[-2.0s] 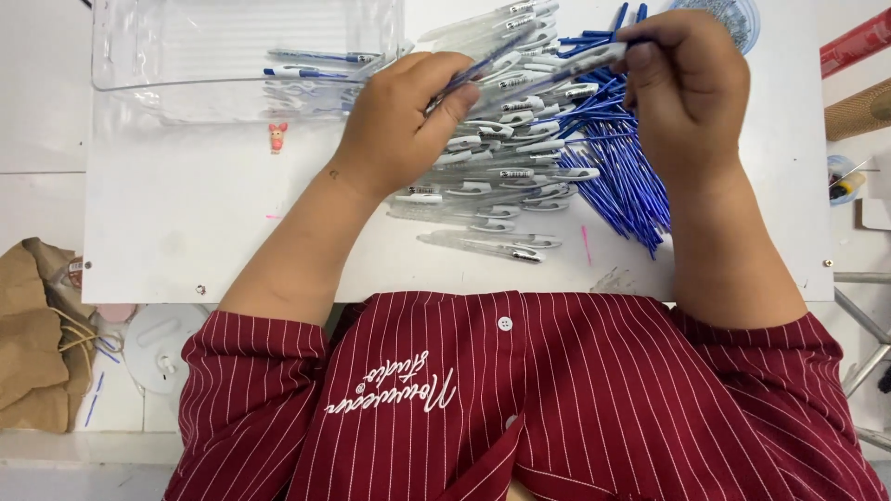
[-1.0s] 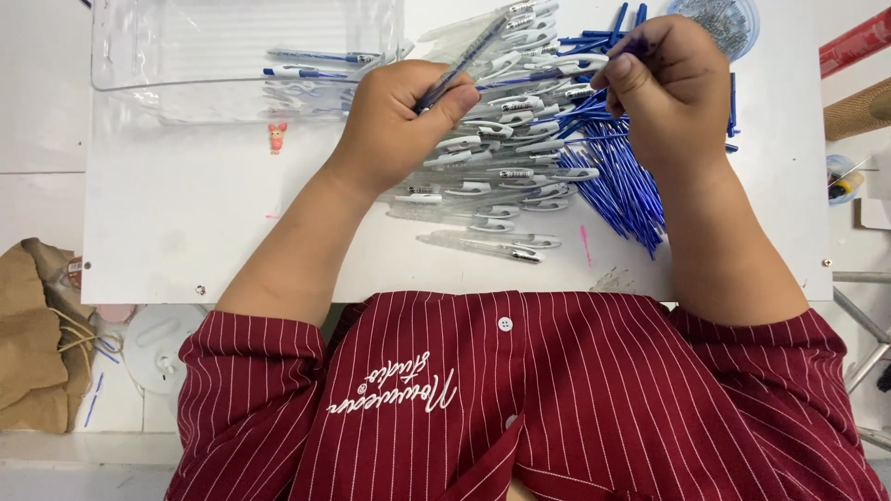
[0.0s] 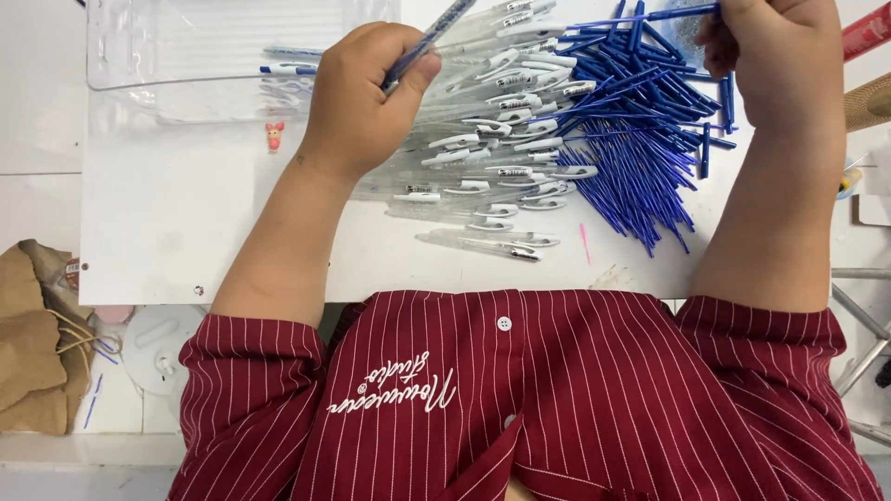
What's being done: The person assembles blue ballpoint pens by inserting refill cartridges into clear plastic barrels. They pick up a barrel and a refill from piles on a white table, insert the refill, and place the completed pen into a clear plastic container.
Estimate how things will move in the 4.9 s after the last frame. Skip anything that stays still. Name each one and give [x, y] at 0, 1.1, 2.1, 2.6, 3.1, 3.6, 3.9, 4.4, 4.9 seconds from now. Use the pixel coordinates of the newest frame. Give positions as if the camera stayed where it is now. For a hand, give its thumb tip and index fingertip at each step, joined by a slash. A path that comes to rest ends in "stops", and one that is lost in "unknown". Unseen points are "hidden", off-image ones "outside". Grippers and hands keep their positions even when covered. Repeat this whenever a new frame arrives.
clear pen barrel with white clip: [480, 56] [562, 56] [570, 123] [519, 115] [526, 109] [521, 99] stops
clear pen with white clip: [432, 36] [495, 61] [549, 110] [516, 108] [528, 132] [476, 71] [470, 68] [470, 59] [488, 71]
left hand: [432, 55]/[420, 71] [495, 99]/[487, 108] [512, 114]/[533, 105] [460, 100]/[497, 94] [462, 73]/[502, 87] [442, 84]/[461, 67] [447, 96]/[452, 59] [471, 70]/[455, 39] [466, 82]/[483, 68]
right hand: outside/[721, 22] [643, 21]/[631, 51] [671, 3]/[650, 36] [572, 57]/[551, 125] [569, 54]/[559, 112] [597, 71]/[619, 110] [611, 113]/[618, 104] [708, 2]/[712, 9] outside/[702, 30]

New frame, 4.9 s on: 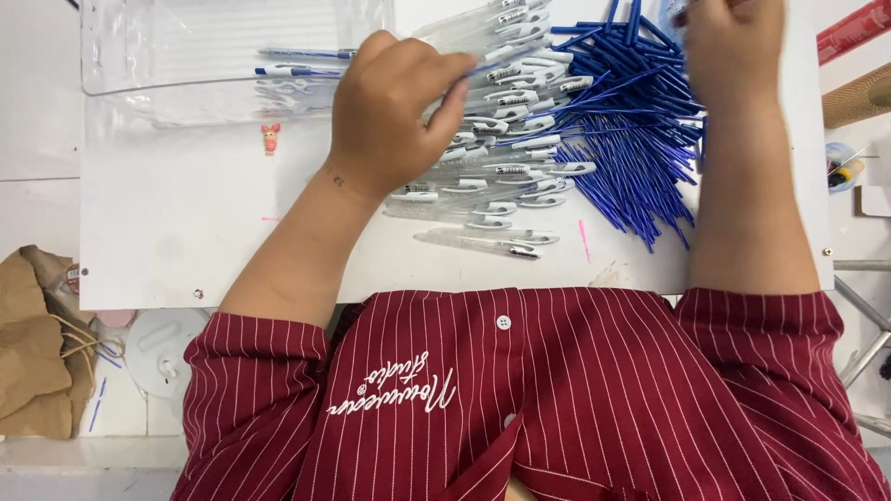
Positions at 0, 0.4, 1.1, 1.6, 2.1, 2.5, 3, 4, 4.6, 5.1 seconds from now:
clear pen with white clip: [480, 67] [468, 63] [456, 81] [460, 96] [397, 41] [370, 35] [400, 55] [444, 60] [441, 67] [431, 56]
blue plastic pen plunger: hidden hidden hidden hidden [593, 29] [581, 45] [567, 63] hidden hidden hidden
thin blue ink refill: hidden hidden hidden hidden [525, 29] [531, 7] [485, 87] [496, 91] [521, 99] hidden
left hand: [459, 78]/[475, 63] [459, 75]/[476, 59] [459, 77]/[450, 71] [465, 87]/[471, 120] [382, 30]/[408, 64] [353, 22]/[377, 56] [410, 30]/[457, 41] [455, 63]/[463, 49] [460, 74]/[463, 36] [446, 59]/[457, 27]
right hand: outside/[697, 21] [604, 55]/[524, 55] [562, 77]/[549, 102] [568, 87]/[572, 122] [645, 23]/[626, 63] outside/[687, 21] [611, 53]/[598, 66] [640, 22]/[695, 65] [573, 93]/[576, 107] [613, 92]/[617, 55]

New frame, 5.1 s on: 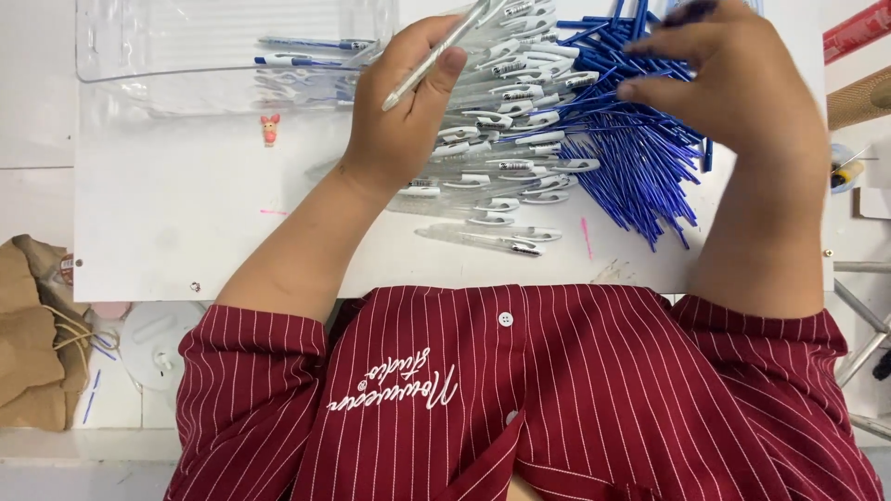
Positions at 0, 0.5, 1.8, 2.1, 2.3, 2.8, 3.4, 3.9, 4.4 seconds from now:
clear pen with white clip: [441, 50] [491, 92] hidden hidden hidden hidden hidden hidden hidden
clear pen with white clip and blue button: hidden hidden hidden hidden [355, 29] [414, 14] hidden hidden hidden
blue and white ballpoint pen: [312, 61] [312, 61] hidden hidden hidden hidden hidden [346, 66] [323, 41]
left hand: [458, 54]/[468, 21] [502, 100]/[514, 64] [348, 35]/[290, 25] [358, 95]/[341, 53] [348, 60]/[341, 60] [445, 41]/[461, 10] [449, 72]/[445, 28] [349, 99]/[329, 65] [344, 24]/[324, 22]
right hand: [622, 91]/[627, 54] [495, 156]/[496, 137] outside outside outside [668, 0]/[664, 7] [610, 34]/[616, 28] [620, 42]/[636, 44] [643, 27]/[644, 24]

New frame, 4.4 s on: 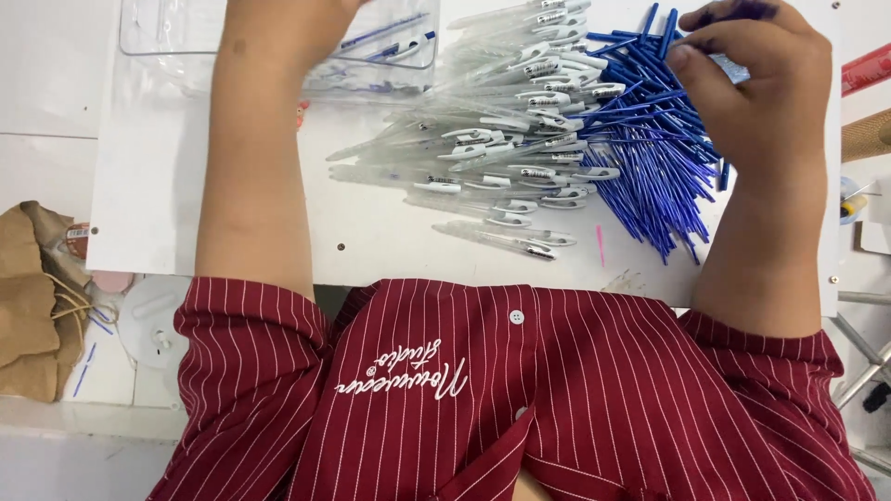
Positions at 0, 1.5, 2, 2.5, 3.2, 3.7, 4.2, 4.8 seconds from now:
clear pen with white clip and blue button: hidden [533, 123] [536, 115] [503, 70] [512, 79] [519, 75] [519, 87] [522, 91]
blue plastic pen plunger: hidden [590, 119] [596, 112] [723, 49] [654, 71] hidden hidden hidden
thin blue ink refill: hidden hidden hidden [615, 54] [568, 78] [603, 57] [614, 91] [618, 86]
left hand: [385, 19]/[366, 16] [503, 127]/[524, 121] [512, 121]/[528, 118] [473, 79]/[491, 72] [505, 98]/[508, 80] [492, 94]/[497, 79] [499, 101]/[507, 91] [497, 104]/[509, 97]
right hand: [676, 46]/[677, 43] [594, 128]/[591, 123] [609, 116]/[598, 115] [774, 36]/[776, 60] [705, 65]/[687, 76] [727, 68]/[745, 82] [635, 77]/[646, 64] [651, 88]/[650, 76]

